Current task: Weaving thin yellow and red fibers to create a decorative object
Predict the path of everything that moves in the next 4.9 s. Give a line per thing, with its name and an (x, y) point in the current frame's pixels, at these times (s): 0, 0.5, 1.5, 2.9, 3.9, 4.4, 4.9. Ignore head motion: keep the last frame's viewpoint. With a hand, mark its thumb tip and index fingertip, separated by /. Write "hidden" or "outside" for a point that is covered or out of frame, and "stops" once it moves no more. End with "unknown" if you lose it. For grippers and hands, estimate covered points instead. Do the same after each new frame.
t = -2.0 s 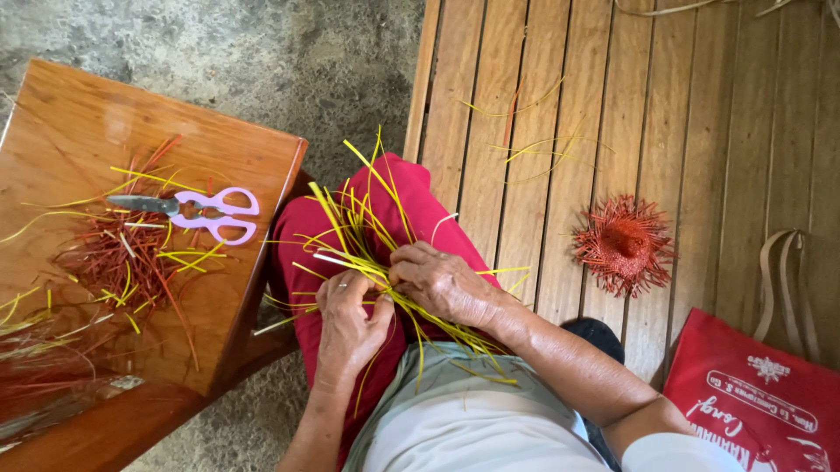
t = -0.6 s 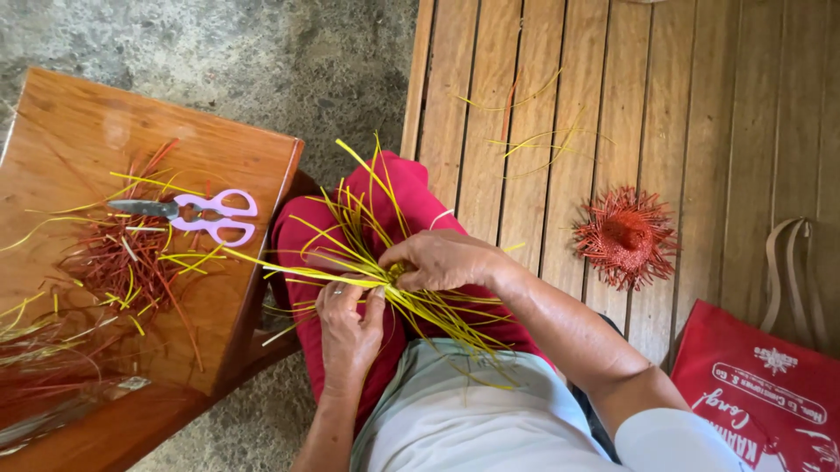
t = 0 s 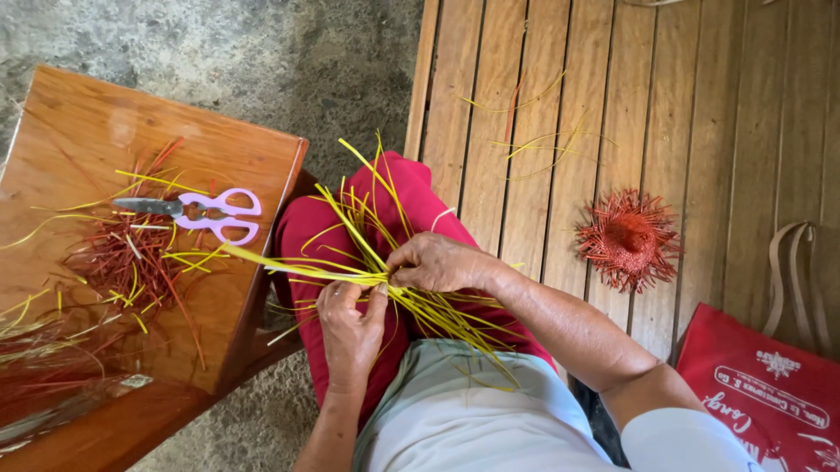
left hand: (382, 292)/(374, 292) (380, 290)/(374, 280) (387, 294)/(384, 288) (386, 288)/(385, 282) stops
right hand: (398, 282)/(384, 285) (404, 281)/(390, 283) (401, 284)/(390, 286) (396, 304)/(388, 303) (406, 290)/(411, 295) (400, 266)/(386, 270) (394, 282)/(377, 289)

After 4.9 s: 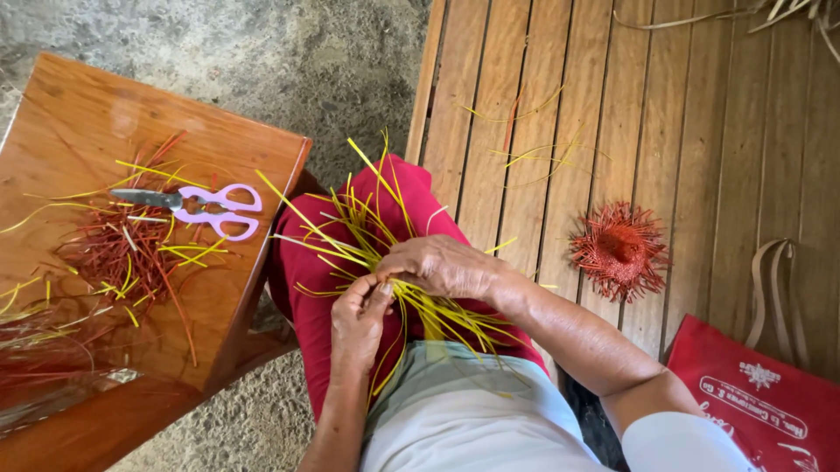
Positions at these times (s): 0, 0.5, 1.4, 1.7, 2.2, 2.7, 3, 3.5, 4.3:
right hand: (396, 278)/(379, 284) (387, 278)/(378, 278) (387, 289)/(382, 289) (398, 312)/(398, 310) (400, 290)/(392, 287) (397, 282)/(384, 284) (390, 284)/(384, 284) (395, 294)/(386, 290) (399, 290)/(396, 285)

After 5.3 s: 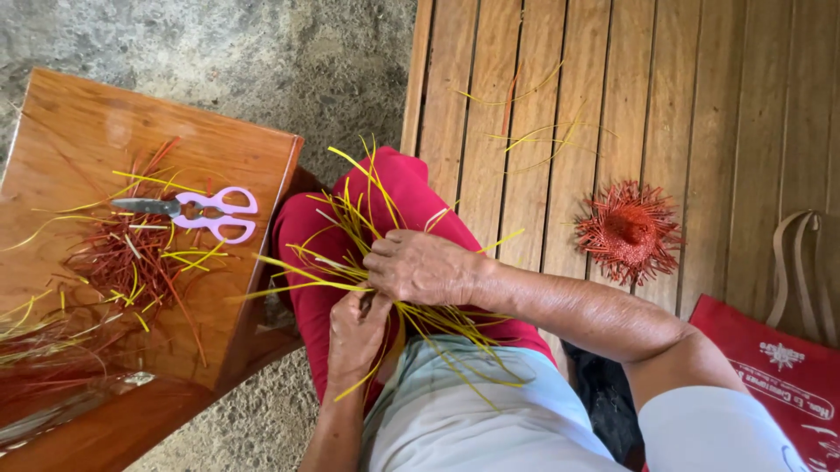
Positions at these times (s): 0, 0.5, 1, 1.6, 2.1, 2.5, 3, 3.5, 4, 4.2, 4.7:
left hand: (388, 296)/(386, 288) (386, 292)/(385, 286) (381, 289)/(382, 280) (379, 292)/(384, 285) (386, 296)/(387, 286) (388, 300)/(384, 309) (384, 298)/(379, 294) (384, 287)/(383, 284) stops
right hand: (371, 286)/(380, 275) (367, 272)/(346, 260) (424, 212)/(416, 175) (386, 293)/(383, 290) (385, 279)/(370, 285) (367, 298)/(352, 299) (380, 289)/(378, 284) (395, 307)/(397, 303) (407, 298)/(415, 301) (396, 296)/(401, 290) (395, 292)/(403, 290)

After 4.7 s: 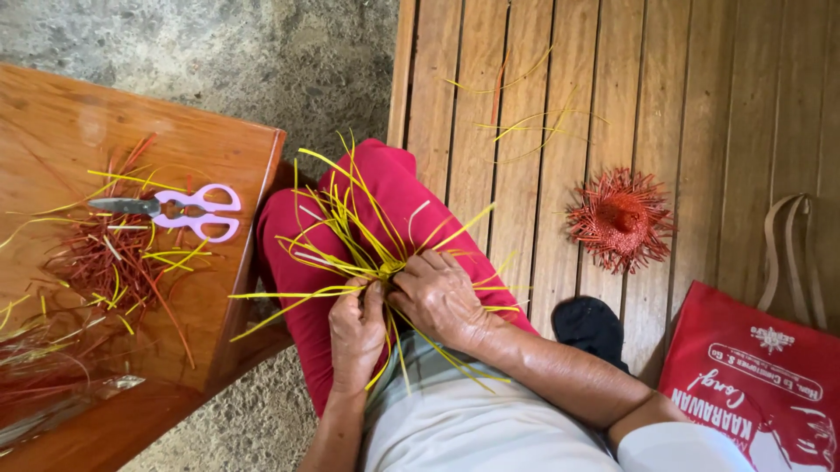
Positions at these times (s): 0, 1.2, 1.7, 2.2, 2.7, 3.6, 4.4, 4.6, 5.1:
right hand: (388, 292)/(397, 289) (378, 282)/(372, 290) (384, 282)/(377, 282) (368, 292)/(369, 286) (400, 292)/(407, 290) (369, 267)/(371, 271) (390, 293)/(404, 295) (386, 282)/(385, 277) (387, 279)/(385, 279)

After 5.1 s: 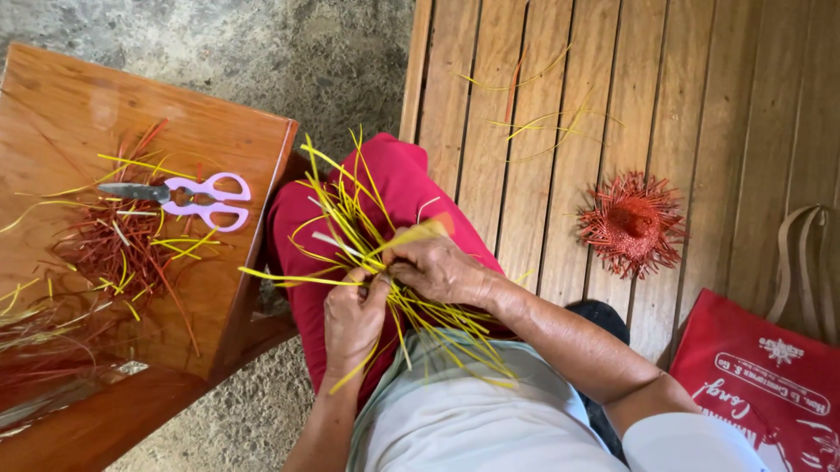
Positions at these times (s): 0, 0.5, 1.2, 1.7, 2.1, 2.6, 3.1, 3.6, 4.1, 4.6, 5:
yellow fiber weaving: (385, 273) (386, 278) (384, 291) (385, 295) (388, 290) (387, 294) (390, 292) (387, 288) (400, 282) (401, 285) (397, 279)
left hand: (385, 281)/(382, 274) (379, 283)/(379, 280) (363, 263)/(374, 288) (361, 313)/(347, 317) (365, 309)/(364, 304) (370, 310)/(372, 303) (377, 306)/(376, 302) (380, 309)/(377, 296) (390, 304)/(388, 295) (393, 297)/(392, 293) (384, 301)/(385, 292)
right hand: (394, 270)/(392, 270) (386, 274)/(392, 271) (386, 284)/(385, 285) (392, 293)/(390, 289) (400, 274)/(392, 270) (390, 290)/(389, 283) (395, 282)/(396, 278) (396, 290)/(389, 272) (407, 288)/(406, 283) (417, 280)/(400, 255) (417, 296)/(403, 248)

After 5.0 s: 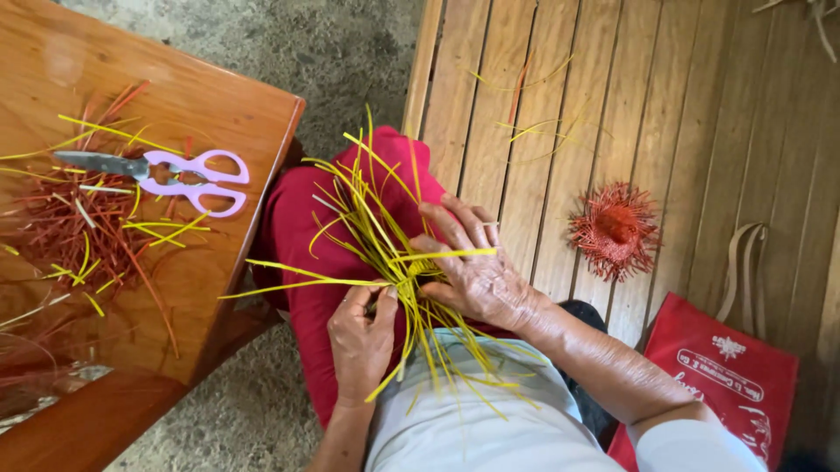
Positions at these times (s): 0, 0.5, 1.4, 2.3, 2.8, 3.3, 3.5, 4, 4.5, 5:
right hand: (424, 292)/(416, 241) (420, 302)/(397, 284) (405, 293)/(392, 279) (393, 282)/(395, 279) (402, 281)/(396, 275) (398, 282)/(398, 274) (398, 281)/(398, 266) (394, 282)/(398, 270) (419, 302)/(402, 288) (413, 299)/(391, 283)

